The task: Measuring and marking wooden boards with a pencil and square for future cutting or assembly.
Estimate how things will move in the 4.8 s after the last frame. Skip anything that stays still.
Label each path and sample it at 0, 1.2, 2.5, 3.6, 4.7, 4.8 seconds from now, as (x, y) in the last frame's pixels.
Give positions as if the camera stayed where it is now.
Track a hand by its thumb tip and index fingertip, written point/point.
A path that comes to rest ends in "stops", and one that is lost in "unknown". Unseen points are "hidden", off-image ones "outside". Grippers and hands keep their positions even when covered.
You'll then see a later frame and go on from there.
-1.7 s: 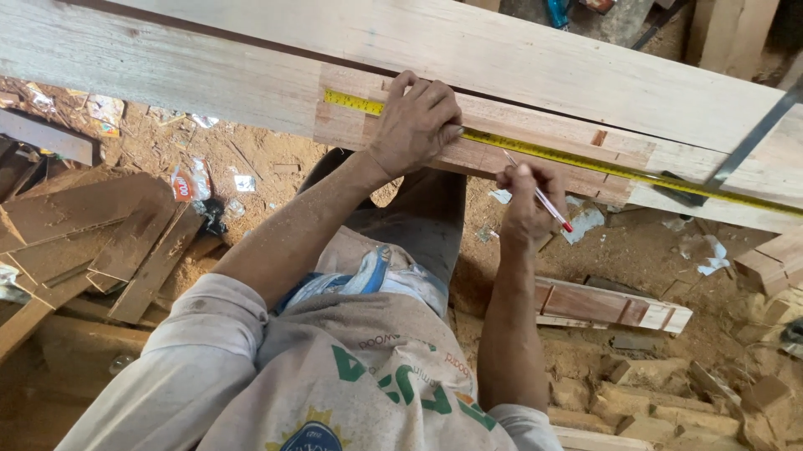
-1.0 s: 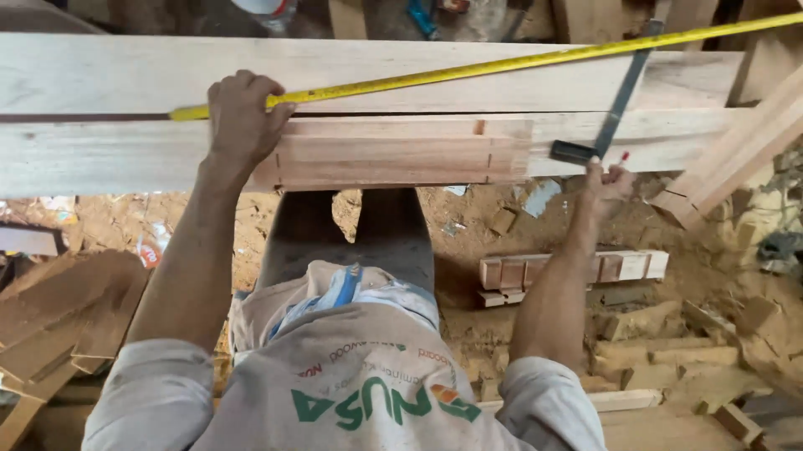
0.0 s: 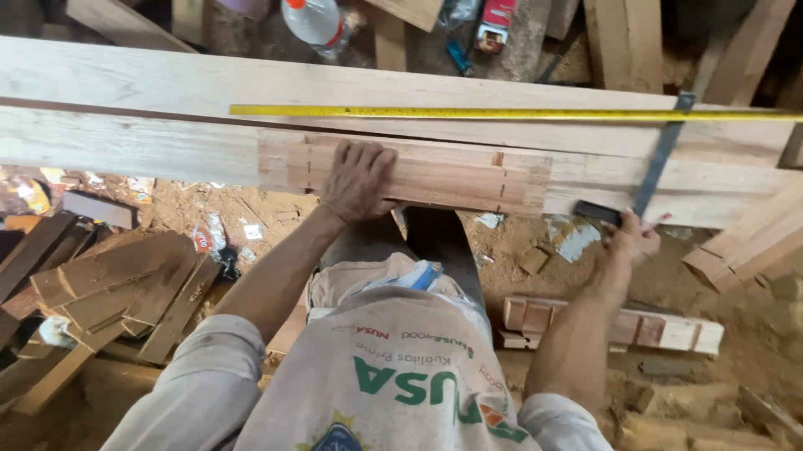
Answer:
pen with red cap: (652, 224) (426, 228) (414, 213) (414, 214) (441, 222) (429, 215)
metal try square with black handle: (656, 169) (397, 172) (383, 163) stops
left hand: (399, 205)/(393, 154) (380, 249)/(392, 175) (375, 222)/(392, 177) stops
right hand: (633, 213)/(643, 223) (404, 228)/(408, 226) (393, 217)/(397, 214) (391, 218)/(395, 215) (443, 202)/(424, 201) (424, 194)/(418, 192)

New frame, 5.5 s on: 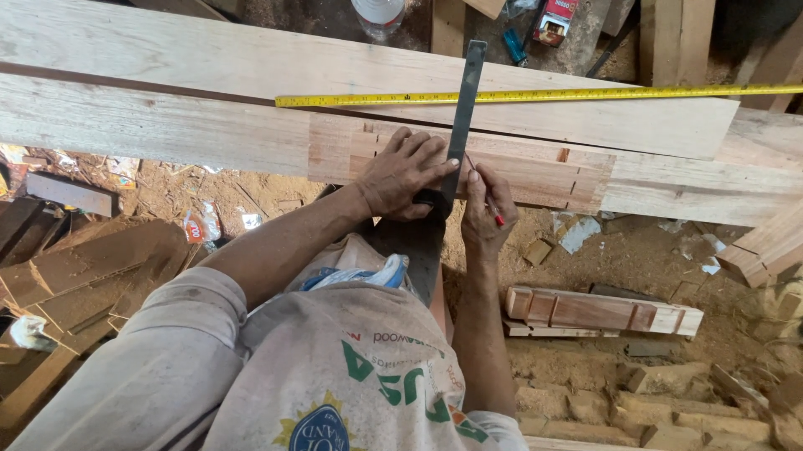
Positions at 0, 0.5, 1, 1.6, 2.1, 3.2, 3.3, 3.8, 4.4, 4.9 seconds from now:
pen with red cap: (486, 194) (482, 207) (480, 194) (491, 185) (479, 216) (481, 189) (478, 196) (468, 202) (572, 214) (640, 222)
metal try square with black handle: (459, 135) (460, 132) (461, 132) (464, 135) (463, 134) (474, 124) (476, 120) (485, 137) (650, 193) (686, 190)
left hand: (425, 207)/(457, 160) (428, 203)/(457, 160) (426, 204)/(458, 159) (426, 205)/(459, 160) (428, 205)/(457, 162) (424, 203)/(456, 158) (420, 203)/(452, 158) (428, 196)/(455, 152) (450, 208)/(461, 147) (424, 210)/(417, 206)
right hand: (475, 172)/(480, 164) (472, 189)/(469, 187) (475, 177)/(472, 174) (484, 170)/(483, 163) (471, 198)/(468, 192) (468, 165)/(469, 159) (467, 172)/(466, 166) (463, 197)/(458, 210) (591, 231)/(579, 230) (647, 205)/(641, 206)

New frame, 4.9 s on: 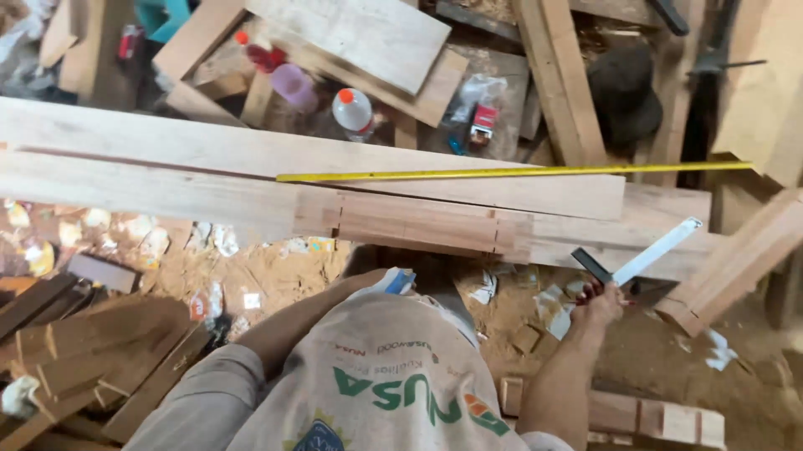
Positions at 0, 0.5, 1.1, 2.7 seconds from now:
pen with red cap: (619, 299) (608, 286) hidden hidden
metal try square with black handle: (640, 262) (632, 259) (619, 247) (619, 247)
left hand: (410, 278)/(407, 278) (389, 286)/(394, 281) (327, 294)/(322, 298) (349, 243)/(342, 238)
right hand: (621, 283)/(615, 284) (601, 269)/(605, 277) (549, 298)/(536, 309) (448, 304)/(446, 306)

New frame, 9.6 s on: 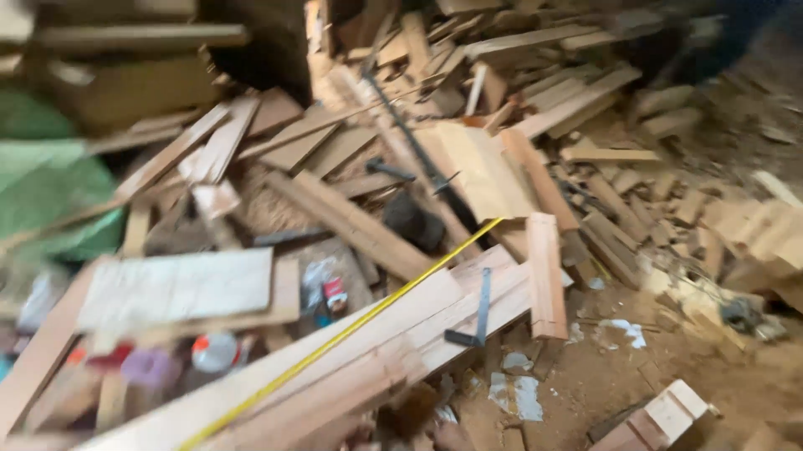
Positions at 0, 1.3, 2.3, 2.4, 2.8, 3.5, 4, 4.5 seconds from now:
short pinkish wooden piece with tenon ends: (314, 407) (314, 407) (332, 337) (331, 339) (323, 355) (310, 357) (324, 340) (283, 232)
left hand: (363, 441)/(366, 435) outside (354, 352)/(338, 325) (365, 346)/(352, 322) (374, 342)/(354, 322) (368, 332)/(348, 323) (375, 331)/(355, 320) (314, 248)/(295, 244)
right hand: (428, 418)/(430, 426) (433, 401)/(438, 408) (453, 378)/(457, 384) (458, 374)/(461, 381) (471, 376)/(477, 379) (468, 369)/(472, 366) (488, 372)/(488, 381) (421, 288)/(427, 285)

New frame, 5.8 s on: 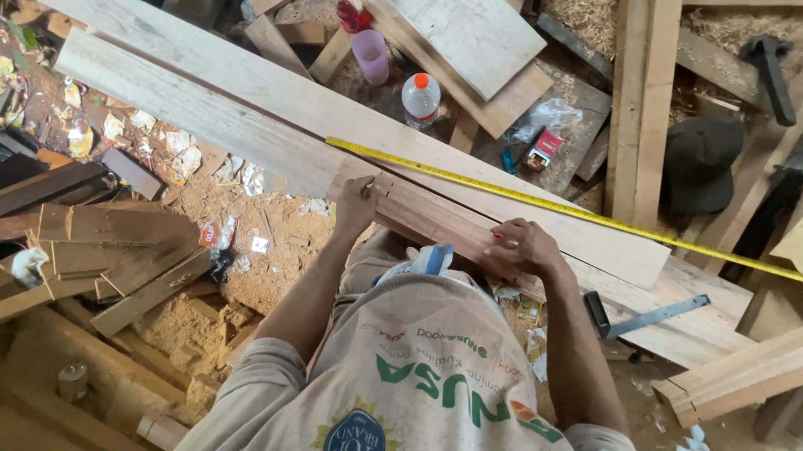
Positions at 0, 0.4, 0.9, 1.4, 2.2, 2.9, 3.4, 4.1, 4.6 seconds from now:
pen with red cap: (504, 236) (561, 275) (555, 266) (552, 264) (555, 286) (544, 287) (525, 284) (563, 276) (567, 276)
short pinkish wooden piece with tenon ends: (437, 220) (457, 228) (458, 222) (458, 220) (451, 221) (454, 221) stops
right hand: (496, 248)/(496, 231) (548, 268)/(552, 276) (543, 261)/(543, 267) (543, 261)/(542, 266) (560, 273)/(549, 271) (541, 275)/(544, 269) (518, 274)/(524, 265) (549, 269)/(551, 273) (552, 270)/(552, 272)

